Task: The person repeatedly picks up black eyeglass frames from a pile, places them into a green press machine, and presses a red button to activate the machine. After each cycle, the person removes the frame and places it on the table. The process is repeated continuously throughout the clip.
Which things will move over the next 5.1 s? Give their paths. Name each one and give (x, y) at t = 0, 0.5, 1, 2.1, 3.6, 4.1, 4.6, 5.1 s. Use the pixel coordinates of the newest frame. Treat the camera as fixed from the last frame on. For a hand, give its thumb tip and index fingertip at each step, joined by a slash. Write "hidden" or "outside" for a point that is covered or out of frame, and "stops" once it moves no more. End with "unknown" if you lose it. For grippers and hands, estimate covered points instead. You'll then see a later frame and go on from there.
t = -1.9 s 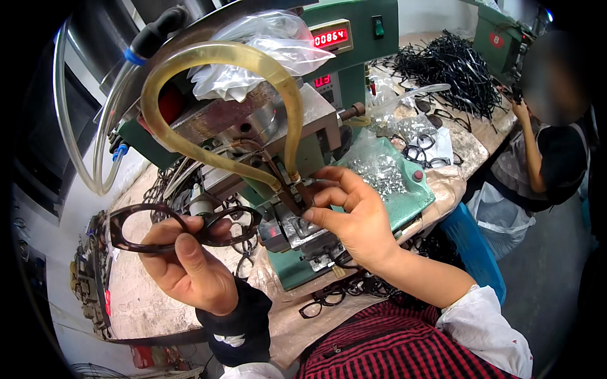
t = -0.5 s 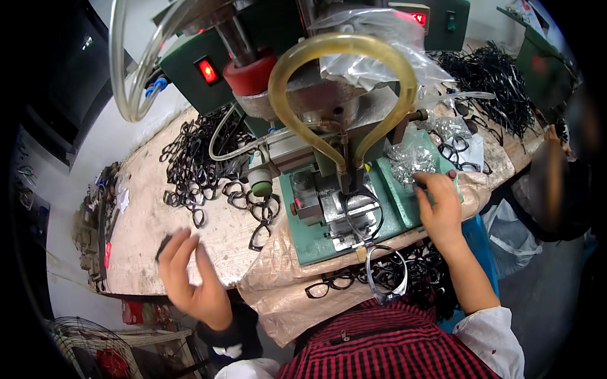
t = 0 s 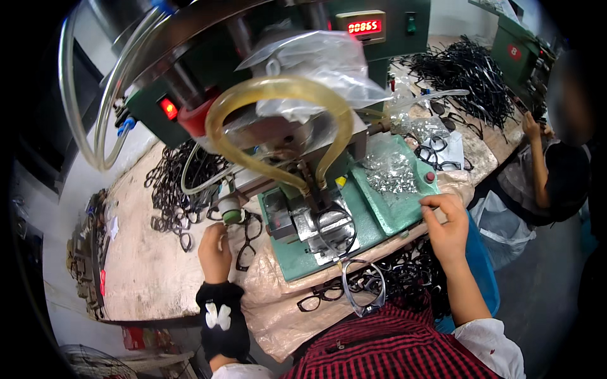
black eyeglass frame: (227, 236) (228, 245) (263, 246) (373, 248) hidden hidden hidden hidden
black eyeglass frame: hidden hidden (226, 215) (226, 215) (221, 269) (347, 254) (345, 260) (345, 260)
left hand: (223, 238)/(224, 231) (226, 246)/(223, 244) (279, 269)/(277, 264) (211, 282)/(209, 276) (220, 262)/(222, 252) (340, 265)/(349, 268) (282, 301)/(288, 280) (226, 266)/(223, 241)
right hand: (426, 211)/(425, 205) (336, 198)/(341, 163) (355, 226)/(347, 184) (411, 189)/(411, 184) (338, 229)/(328, 184) (424, 173)/(415, 161) (410, 203)/(410, 195) (406, 194)/(407, 185)

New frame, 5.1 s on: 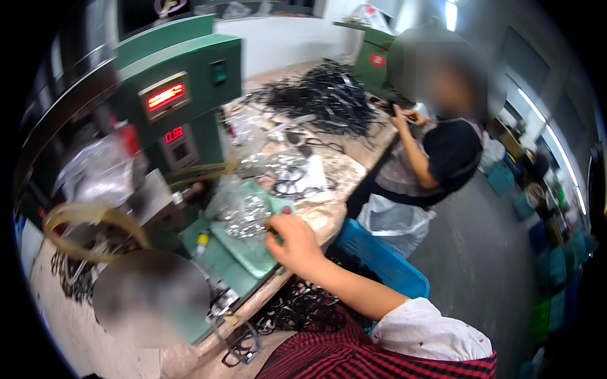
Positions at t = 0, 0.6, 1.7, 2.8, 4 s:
black eyeglass frame: hidden (112, 307) (223, 312) (231, 311) hidden
black eyeglass frame: hidden hidden (117, 321) (110, 311) (85, 310)
left hand: (125, 344)/(112, 322) (105, 309)/(98, 298) (201, 307)/(223, 299) (119, 320)/(114, 327) (88, 317)/(77, 309)
right hand: (271, 234)/(269, 225) (226, 254)/(220, 247) (271, 217)/(260, 208) (268, 231)/(265, 226) (175, 279)/(173, 243)

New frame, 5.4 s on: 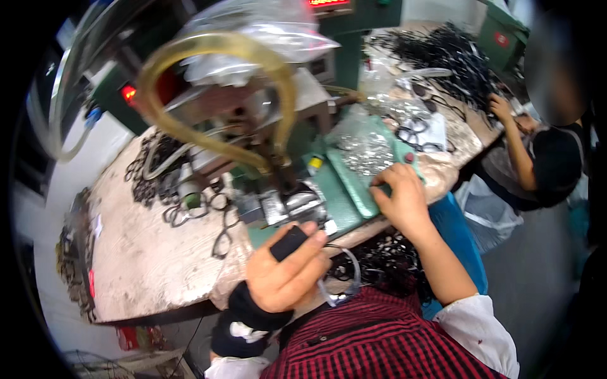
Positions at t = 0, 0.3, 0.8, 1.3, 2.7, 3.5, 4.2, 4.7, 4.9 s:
black eyeglass frame: (185, 212) (185, 212) (177, 211) (215, 234) (319, 242) (317, 245) (317, 245) hidden hidden
black eyeglass frame: (226, 231) (226, 231) (226, 231) (226, 231) (226, 231) (200, 240) (158, 253) (324, 279) (318, 241)
left hand: (318, 263)/(322, 256) (180, 290)/(179, 286) (183, 222)/(177, 216) (206, 229)/(216, 227) (300, 252)/(324, 251) (170, 217)/(172, 217) (149, 243)/(160, 210) (303, 259)/(336, 267) (307, 227)/(339, 234)
right hand: (380, 190)/(383, 185) (388, 185)/(388, 178) (410, 192)/(410, 186) (306, 183)/(308, 150) (379, 186)/(382, 183) (356, 172)/(355, 165) (297, 184)/(300, 148) (369, 185)/(359, 166) (387, 184)/(379, 171)

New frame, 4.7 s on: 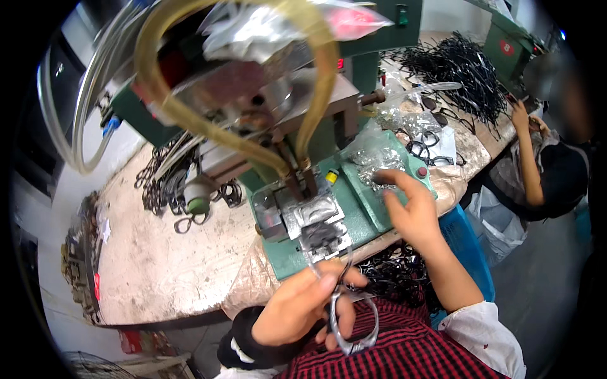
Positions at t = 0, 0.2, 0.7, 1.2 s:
black eyeglass frame: (340, 289) (333, 253) (334, 253) (345, 251)
black eyeglass frame: (192, 221) (192, 221) (192, 221) (190, 205)
left hand: (322, 270)/(353, 277) (325, 239)/(355, 246) (323, 242)/(352, 251) (201, 203)/(195, 197)
right hand: (382, 199)/(373, 180) (399, 197)/(391, 184) (393, 199)/(396, 193) (389, 184)/(387, 179)

